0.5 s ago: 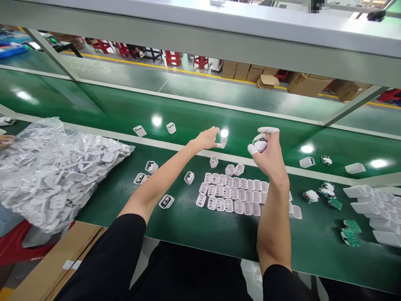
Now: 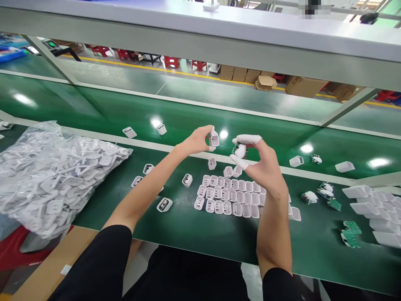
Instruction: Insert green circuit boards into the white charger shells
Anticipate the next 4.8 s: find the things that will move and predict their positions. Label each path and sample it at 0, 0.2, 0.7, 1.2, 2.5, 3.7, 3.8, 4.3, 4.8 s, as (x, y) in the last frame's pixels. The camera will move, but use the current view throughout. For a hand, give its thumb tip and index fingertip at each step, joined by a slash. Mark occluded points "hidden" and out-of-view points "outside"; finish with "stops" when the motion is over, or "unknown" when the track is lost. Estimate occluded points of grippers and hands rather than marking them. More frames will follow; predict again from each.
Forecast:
white charger shell: (214, 140) (199, 159) (176, 156) (182, 156) (185, 159) (180, 155) (178, 155) (186, 157) (199, 154)
green circuit board: (241, 150) (244, 157) (220, 170) (218, 171) (212, 171) hidden hidden hidden hidden
left hand: (209, 148)/(212, 141) (208, 166)/(209, 154) (213, 162)/(207, 152) (208, 166)/(214, 152) (203, 168)/(216, 158) (211, 191)/(213, 141) (205, 188)/(211, 143) (215, 189)/(206, 158) (217, 176)/(210, 155)
right hand: (236, 157)/(237, 141) (232, 168)/(241, 143) (209, 185)/(222, 159) (208, 186)/(223, 160) (205, 180)/(211, 158) (211, 171)/(207, 157) (210, 173)/(209, 156) (224, 174)/(213, 154) (220, 160)/(213, 154)

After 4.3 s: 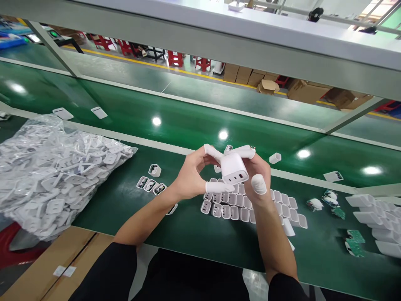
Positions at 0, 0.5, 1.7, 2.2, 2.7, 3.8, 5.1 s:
white charger shell: (234, 168) (239, 167) (234, 166) (233, 167) (242, 177) (178, 132) (125, 115)
green circuit board: (253, 148) (253, 148) (253, 148) (253, 148) (253, 148) hidden (285, 149)
white charger shell: (275, 158) (275, 158) (275, 158) (275, 158) (275, 158) (275, 158) (205, 136)
left hand: (234, 196)/(223, 163) (237, 182)/(226, 160) (236, 172)/(228, 158) (233, 175)/(226, 161) unknown
right hand: (248, 182)/(231, 159) (242, 166)/(230, 159) (236, 158)/(228, 155) (234, 160)/(227, 155) (252, 182)/(246, 153) (323, 168)/(287, 149) (285, 147)/(279, 157)

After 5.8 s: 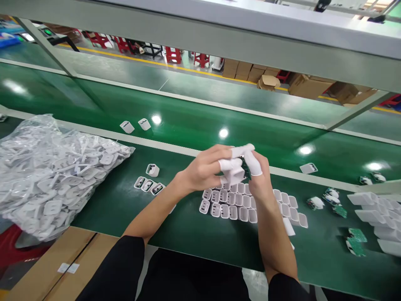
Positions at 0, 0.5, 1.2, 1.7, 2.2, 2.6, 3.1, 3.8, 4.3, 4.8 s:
green circuit board: (246, 166) (260, 161) (287, 152) (265, 162) (251, 180) (249, 181) (248, 179) (235, 198) hidden hidden
white charger shell: (234, 174) (204, 163) (155, 128) (223, 159) (234, 166) (232, 167) (234, 167) (229, 214) outside outside
left hand: (238, 177)/(241, 165) (236, 193)/(228, 155) (179, 128)/(191, 124) (226, 185)/(240, 158) (225, 186)/(250, 161) (225, 186)/(250, 162) (231, 188)/(251, 160) (234, 214)/(231, 184) outside/(209, 281) outside

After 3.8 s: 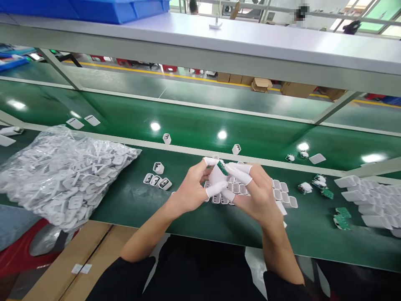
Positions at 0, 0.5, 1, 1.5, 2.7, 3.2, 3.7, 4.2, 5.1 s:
white charger shell: (217, 176) (214, 255) (207, 276) (198, 220) (214, 142) (207, 140) (201, 138) stops
green circuit board: (303, 154) (303, 154) (303, 154) (303, 154) (303, 154) (303, 154) (246, 140) (259, 140) (238, 148)
white charger shell: (317, 158) (317, 158) (317, 158) (317, 158) (317, 158) (317, 158) (317, 158) (317, 158) (216, 167)
left hand: (226, 188)/(223, 167) (218, 287)/(210, 243) (200, 292)/(207, 262) (201, 226)/(197, 220) (215, 143)/(213, 141) (226, 139)/(222, 134) unknown
right hand: (224, 184)/(223, 167) (220, 272)/(216, 237) (210, 272)/(208, 253) (234, 227)/(231, 217) (229, 217)/(227, 216) (258, 146)/(261, 147) (244, 142)/(249, 144) (254, 139)/(255, 142) (238, 147)/(236, 142)

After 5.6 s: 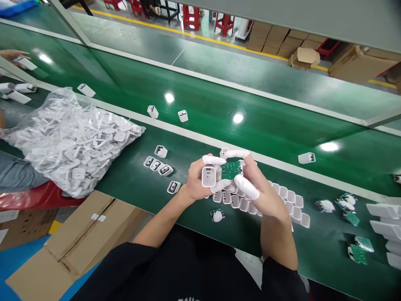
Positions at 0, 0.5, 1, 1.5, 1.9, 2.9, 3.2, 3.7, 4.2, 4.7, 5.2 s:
green circuit board: (232, 170) hidden (218, 214) (208, 209) (204, 206) (193, 185) (196, 192) (204, 204) hidden hidden hidden
white charger shell: (209, 176) (212, 178) (209, 184) (209, 185) (210, 184) (206, 176) (209, 176) (211, 192) (216, 181) (212, 176) (212, 177)
left hand: (233, 188)/(226, 165) (220, 192)/(216, 172) (229, 196)/(213, 176) (229, 194)/(216, 177) (228, 190)/(216, 177) (222, 182)/(212, 174) (220, 184)/(216, 174) (208, 216)/(202, 188) (217, 217)/(205, 176) (220, 194)/(205, 173) (212, 192)/(207, 171)
right hand: (228, 177)/(224, 155) (232, 184)/(244, 159) (212, 212)/(229, 187) (209, 210)/(221, 185) (210, 206)/(219, 183) (213, 193)/(208, 169) (223, 185)/(207, 175) (218, 203)/(216, 209) (226, 203)/(214, 171) (218, 176)/(215, 173) (218, 180)/(217, 174)

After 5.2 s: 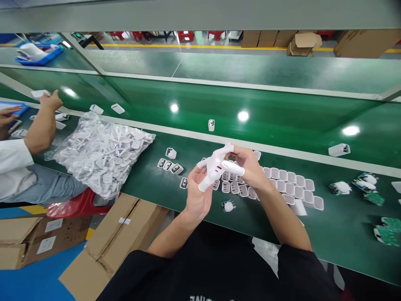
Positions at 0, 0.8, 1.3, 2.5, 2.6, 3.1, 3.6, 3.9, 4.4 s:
white charger shell: (216, 166) (218, 168) (222, 167) (224, 166) (224, 165) (226, 162) (225, 158) (218, 129) (212, 118)
left hand: (215, 174)/(211, 160) (215, 180)/(213, 163) (220, 174)/(219, 163) (225, 172)/(221, 161) (225, 170)/(221, 158) (229, 168)/(222, 152) (228, 166)/(223, 151) (222, 132)/(219, 125) (216, 125)/(214, 117)
right hand: (218, 164)/(219, 161) (217, 171)/(218, 164) (221, 162)/(219, 161) (223, 158)/(219, 157) (223, 157)/(219, 157) (229, 157)/(221, 149) (226, 154)/(223, 143) (270, 134)/(252, 127) (351, 131)/(309, 124)

